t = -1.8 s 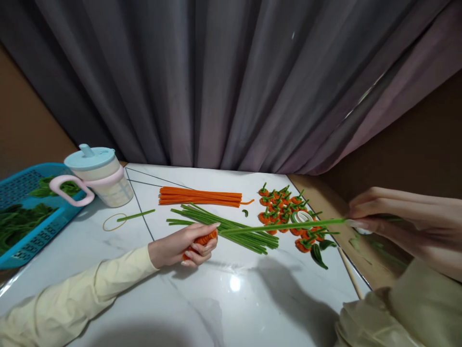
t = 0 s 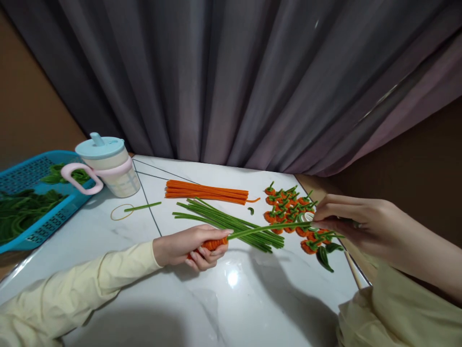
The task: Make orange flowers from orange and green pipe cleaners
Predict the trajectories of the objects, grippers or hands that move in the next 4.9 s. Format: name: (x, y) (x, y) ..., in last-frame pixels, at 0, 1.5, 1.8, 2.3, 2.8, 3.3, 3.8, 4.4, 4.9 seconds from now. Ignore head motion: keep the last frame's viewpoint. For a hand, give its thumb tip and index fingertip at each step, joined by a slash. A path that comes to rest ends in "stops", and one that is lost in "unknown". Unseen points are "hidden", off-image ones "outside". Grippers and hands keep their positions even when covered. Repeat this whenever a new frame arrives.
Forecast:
coiled orange pipe cleaner: (212, 245) (207, 256) (206, 252) (209, 252) (208, 252) (207, 263) (206, 257) (229, 271) (232, 273)
green pipe cleaner: (273, 227) hidden (266, 239) (263, 231) (242, 233) (236, 237) (238, 236) (252, 266) (255, 269)
left hand: (235, 230)/(210, 250) (229, 245)/(203, 260) (231, 237)/(206, 258) (234, 233)/(206, 255) (235, 233)/(207, 253) (236, 237)/(215, 262) (235, 233)/(219, 259) (240, 252)/(244, 286) (241, 262)/(232, 286)
right hand: (316, 217)/(319, 230) (252, 244)/(215, 240) (261, 238)/(235, 239) (251, 234)/(246, 244) (243, 229)/(241, 239) (241, 229)/(239, 242) (250, 230)/(245, 240) (267, 270)/(250, 268) (267, 274)/(254, 268)

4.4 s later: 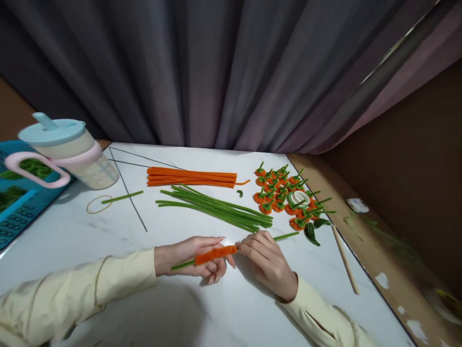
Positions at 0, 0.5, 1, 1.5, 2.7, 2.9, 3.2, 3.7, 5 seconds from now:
left hand: (226, 235)/(231, 267) (228, 244)/(217, 268) (231, 247)/(221, 262) (230, 249)/(218, 261) (230, 243)/(227, 270) (231, 249)/(224, 268) (231, 244)/(225, 268) (230, 240)/(219, 262) (233, 246)/(218, 261)
right hand: (253, 250)/(235, 249) (252, 254)/(239, 249) (252, 252)/(240, 255) (249, 254)/(238, 250) (251, 256)/(236, 251) (250, 256)/(236, 251) (249, 254)/(233, 252) (243, 257)/(229, 252) (245, 252)/(231, 250)

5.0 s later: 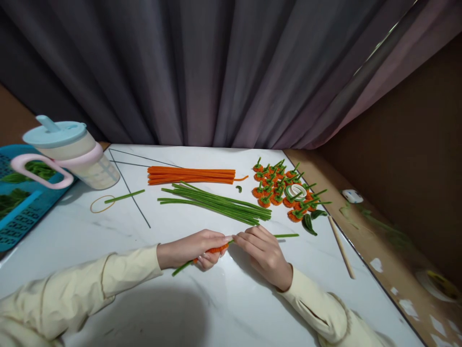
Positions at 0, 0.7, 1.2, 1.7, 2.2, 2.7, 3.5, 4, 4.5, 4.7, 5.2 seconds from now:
coiled orange pipe cleaner: (214, 251) (211, 247) (212, 249) (202, 196) (204, 167) (205, 165) (203, 165) (209, 167) (212, 176) (210, 173) (202, 168)
green pipe cleaner: (232, 241) (230, 237) (229, 241) (225, 199) (234, 167) (232, 162) (236, 149) (238, 153) (237, 164) (239, 162) (231, 162)
left hand: (234, 236)/(220, 252) (231, 233)/(221, 247) (233, 235)/(222, 250) (228, 184)/(213, 199) (240, 149)/(217, 161) (237, 142)/(216, 161) (235, 144)/(213, 165) (239, 147)/(215, 169) (246, 153)/(219, 177) (244, 150)/(217, 174) (236, 146)/(205, 168)
right hand: (245, 242)/(232, 241) (253, 235)/(238, 237) (250, 240)/(234, 240) (257, 224)/(222, 232) (214, 219)/(226, 226) (227, 201)/(234, 212) (254, 198)/(251, 209) (259, 162)/(248, 159) (267, 160)/(241, 173) (267, 162)/(244, 165) (270, 194)/(229, 195)

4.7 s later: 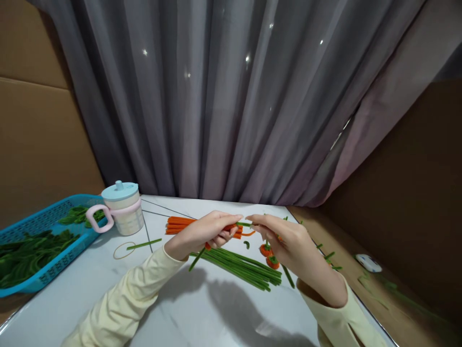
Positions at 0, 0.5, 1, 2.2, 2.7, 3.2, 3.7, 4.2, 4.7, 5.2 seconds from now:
coiled orange pipe cleaner: (223, 230) (218, 226) (215, 224) (207, 216) (204, 216) (202, 215) (202, 214) (202, 214) (213, 224) (210, 224)
green pipe cleaner: (243, 225) (238, 224) (241, 219) (225, 206) (221, 207) (219, 207) (219, 206) (219, 206) (230, 207) (223, 207)
left hand: (246, 216)/(228, 232) (241, 213)/(220, 226) (237, 213)/(217, 223) (219, 199)/(201, 215) (215, 198)/(199, 216) (212, 197)/(198, 215) (211, 197)/(199, 216) (210, 197)/(199, 216) (226, 201)/(217, 216) (213, 195)/(208, 213)
right hand: (261, 226)/(246, 227) (265, 251)/(236, 249) (262, 278)/(236, 273) (227, 253)/(231, 258) (226, 253)/(228, 261) (222, 257)/(221, 256) (229, 256)/(219, 246) (228, 253)/(218, 242) (243, 240)/(237, 246) (232, 247)/(228, 255)

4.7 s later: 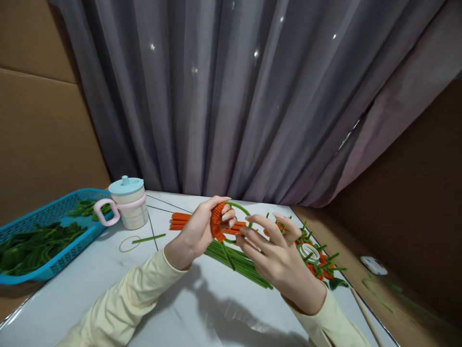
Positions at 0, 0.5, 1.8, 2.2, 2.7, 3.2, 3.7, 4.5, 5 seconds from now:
coiled orange pipe cleaner: (216, 220) (213, 220) (239, 209) (236, 207) (236, 207) (235, 205) (234, 207) (233, 209) (230, 211)
green pipe cleaner: (233, 203) (226, 203) (245, 196) (243, 193) (243, 194) (247, 191) (249, 188) (253, 195) (246, 195)
left hand: (230, 197)/(220, 212) (217, 191)/(211, 209) (248, 218)/(251, 215) (252, 221)/(249, 216) (249, 216)/(245, 213) (250, 218)/(245, 212) (238, 198)/(239, 210) (234, 195)/(241, 210) (241, 207)/(234, 221)
right hand: (246, 238)/(240, 243) (234, 244)/(231, 252) (259, 226)/(255, 233) (263, 227)/(257, 234) (264, 227)/(261, 238) (262, 224)/(256, 230) (259, 228)/(249, 229) (252, 231)/(243, 229) (259, 234)/(247, 234)

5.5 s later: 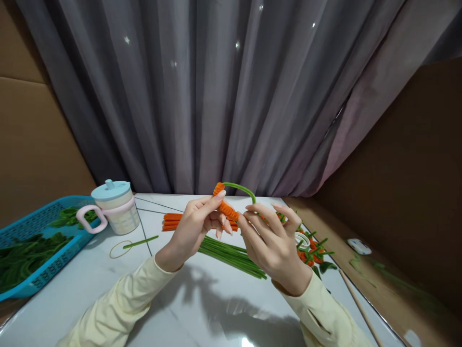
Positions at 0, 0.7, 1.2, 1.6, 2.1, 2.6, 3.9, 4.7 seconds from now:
coiled orange pipe cleaner: (224, 206) (226, 207) (224, 208) (222, 211) (225, 231) (246, 260) (238, 276) (243, 281)
green pipe cleaner: (233, 185) (237, 187) (234, 186) (237, 200) (241, 221) (258, 261) (244, 294) (253, 285)
left hand: (229, 195)/(226, 215) (229, 197)/(228, 220) (225, 193)/(223, 215) (222, 195)/(222, 216) (231, 216)/(227, 232) (247, 253)/(236, 269) (247, 273)/(243, 288) (241, 284)/(236, 293)
right hand: (245, 223)/(236, 223) (245, 224)/(235, 222) (251, 218)/(240, 221) (235, 229)/(232, 235) (240, 246)/(236, 247) (260, 276)/(256, 271) (256, 299)/(245, 291) (269, 281)/(262, 288)

